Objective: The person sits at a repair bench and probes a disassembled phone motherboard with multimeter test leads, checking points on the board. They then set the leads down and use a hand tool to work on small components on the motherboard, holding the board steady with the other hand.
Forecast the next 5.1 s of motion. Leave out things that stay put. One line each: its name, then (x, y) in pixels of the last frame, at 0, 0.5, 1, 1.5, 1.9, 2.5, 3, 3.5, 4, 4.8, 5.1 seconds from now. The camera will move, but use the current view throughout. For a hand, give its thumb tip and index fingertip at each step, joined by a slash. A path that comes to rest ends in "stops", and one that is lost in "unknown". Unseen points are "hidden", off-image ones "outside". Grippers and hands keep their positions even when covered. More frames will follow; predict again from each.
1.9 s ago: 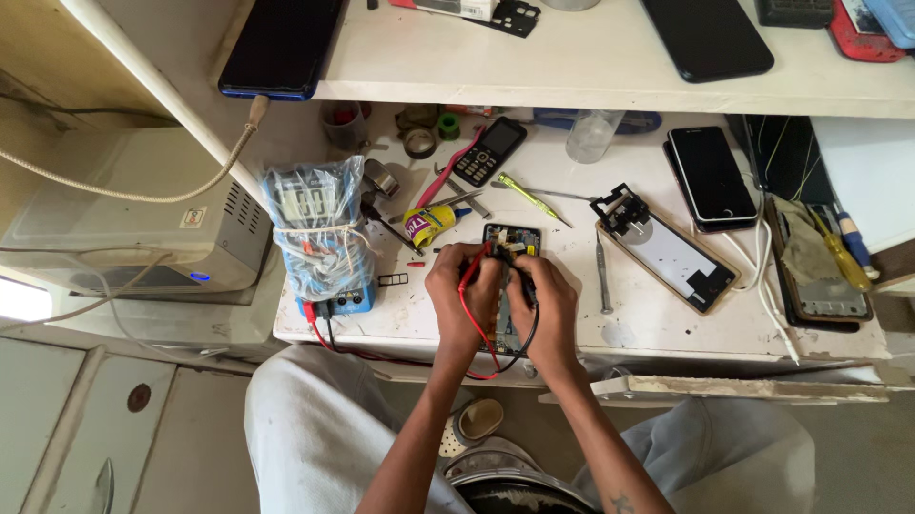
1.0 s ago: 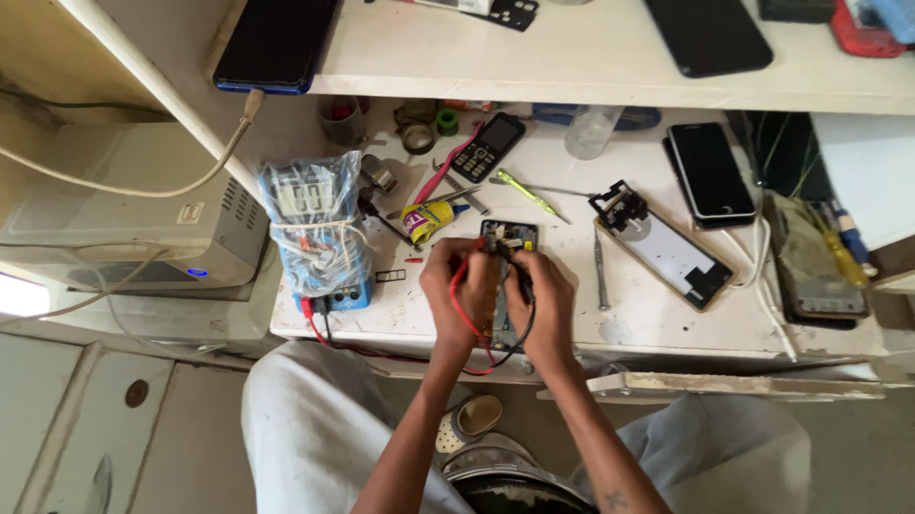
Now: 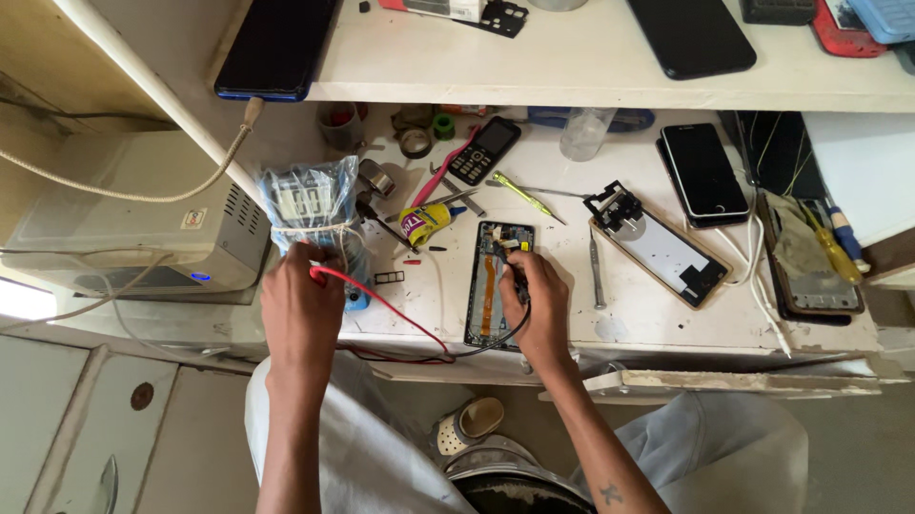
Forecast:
red multimeter test probe: (317, 274) (322, 253) (310, 276) (321, 269) (330, 254) (354, 275) (382, 289) (448, 272) (464, 269) (476, 262) (477, 263)
left hand: (333, 261)/(322, 260) (333, 254)/(323, 259) (325, 271)/(303, 258) (334, 267)/(320, 260) (319, 273)/(327, 251) (316, 278)/(319, 274) (363, 290)/(353, 285) (462, 263)/(455, 248) (474, 259)/(465, 246) (487, 252)/(482, 239) (488, 253)/(481, 238)

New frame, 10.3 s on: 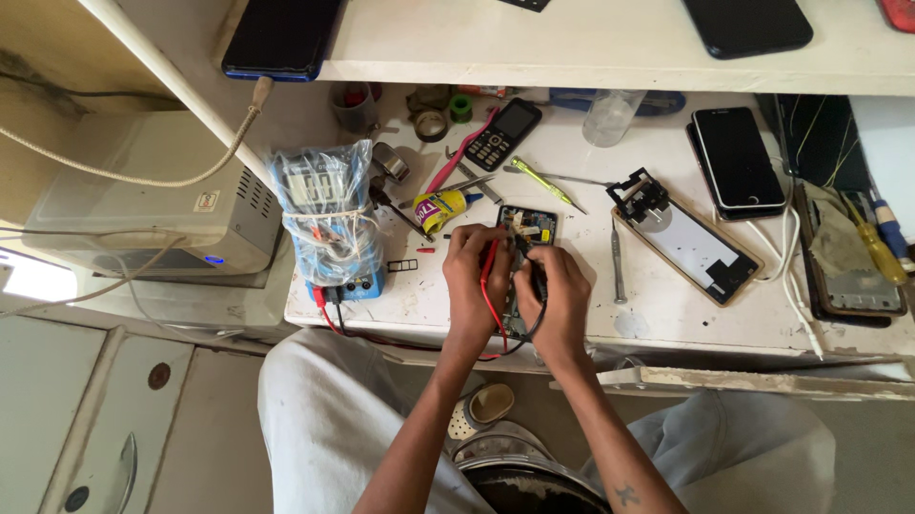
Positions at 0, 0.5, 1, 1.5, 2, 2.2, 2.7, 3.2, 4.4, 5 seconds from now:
red multimeter test probe: (490, 258) (475, 254) (457, 245) (473, 280) (480, 286) (479, 287) (482, 287) (482, 289) (480, 290) (416, 315)
black multimeter test probe: (536, 273) (567, 282) (571, 265) (567, 270) (564, 271) (563, 272) (562, 272) (562, 272) (561, 270) (568, 273)
left hand: (503, 246)/(502, 234) (491, 238)/(491, 231) (473, 234)/(474, 226) (490, 269)/(490, 263) (499, 272)/(499, 270) (500, 274)/(499, 270) (499, 275)/(499, 271) (501, 274)/(502, 270) (502, 274)/(503, 271) (393, 268)/(418, 263)
right hand: (527, 264)/(532, 254) (559, 263)/(554, 256) (573, 250)/(561, 258) (578, 253)/(567, 269) (579, 251)/(570, 275) (580, 250)/(571, 274) (579, 251)/(568, 275) (581, 251)/(569, 275) (581, 252)/(568, 274) (589, 254)/(573, 275)

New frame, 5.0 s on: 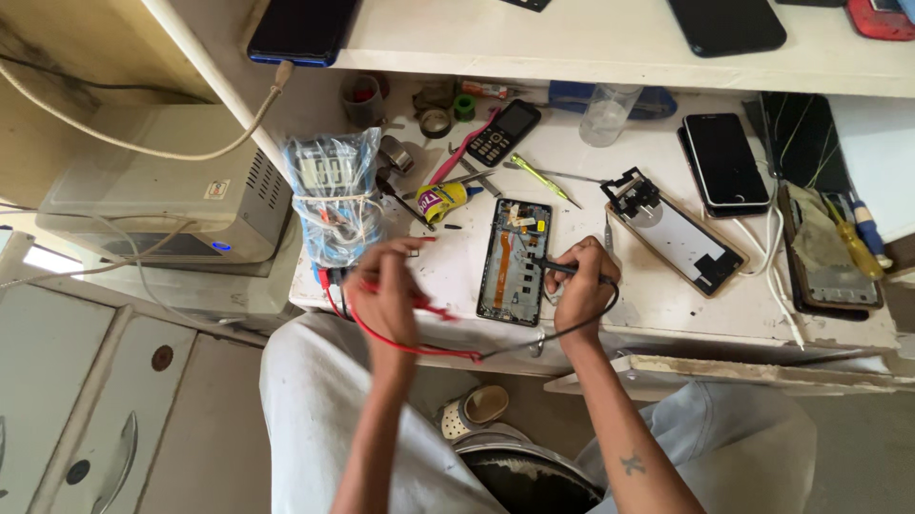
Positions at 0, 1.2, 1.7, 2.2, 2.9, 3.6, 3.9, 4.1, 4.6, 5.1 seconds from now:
red multimeter test probe: (416, 301) (338, 240) (340, 243) (340, 253) (358, 240) (345, 239) (334, 248) (331, 254) (340, 254) (347, 250)
left hand: (396, 255)/(419, 252) (337, 246)/(335, 230) (323, 251)/(332, 218) (319, 249)/(322, 211) (354, 234)/(338, 242) (355, 230)/(338, 241) (344, 240)/(326, 233) (343, 245)/(317, 241) (348, 245)/(331, 258) (350, 239)/(330, 255)

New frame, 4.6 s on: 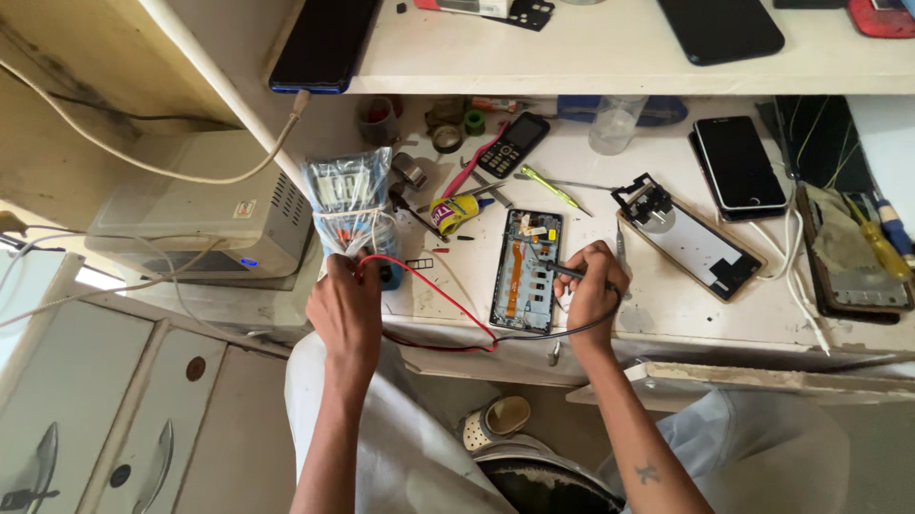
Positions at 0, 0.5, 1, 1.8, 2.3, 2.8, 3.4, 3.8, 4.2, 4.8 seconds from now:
red multimeter test probe: (359, 267) (365, 263) (361, 268) (367, 265) (359, 270) (424, 307) (511, 269) (506, 268) (504, 277) (497, 279)
left hand: (366, 258)/(350, 271) (368, 252)/(349, 268) (368, 260)/(349, 262) (366, 261)/(345, 237) (364, 260)/(342, 244) (428, 298)/(416, 287) (512, 282)/(511, 260) (510, 276)/(506, 261) (508, 278)/(506, 273) (496, 283)/(500, 281)
right hand: (595, 250)/(574, 269) (594, 248)/(573, 272) (593, 249)/(572, 271) (594, 249)/(573, 270) (591, 249)/(570, 271) (598, 241)/(574, 266) (564, 248)/(562, 257) (574, 255)/(567, 263) stops

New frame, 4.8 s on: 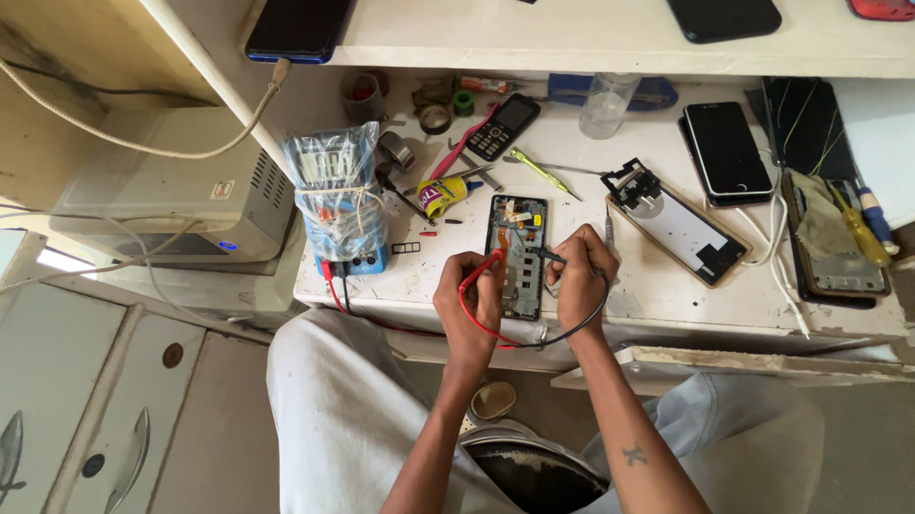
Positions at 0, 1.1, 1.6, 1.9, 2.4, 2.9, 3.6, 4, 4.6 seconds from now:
red multimeter test probe: (485, 264) (485, 265) (485, 264) (485, 263) (482, 265) (482, 265) (484, 265) (458, 279) (346, 240)
left hand: (484, 268)/(488, 266) (487, 265)/(485, 269) (490, 263)/(486, 269) (490, 262)/(486, 269) (484, 267)/(484, 270) (485, 268)/(483, 270) (487, 269)/(485, 272) (443, 264)/(461, 271) (351, 235)/(327, 222)

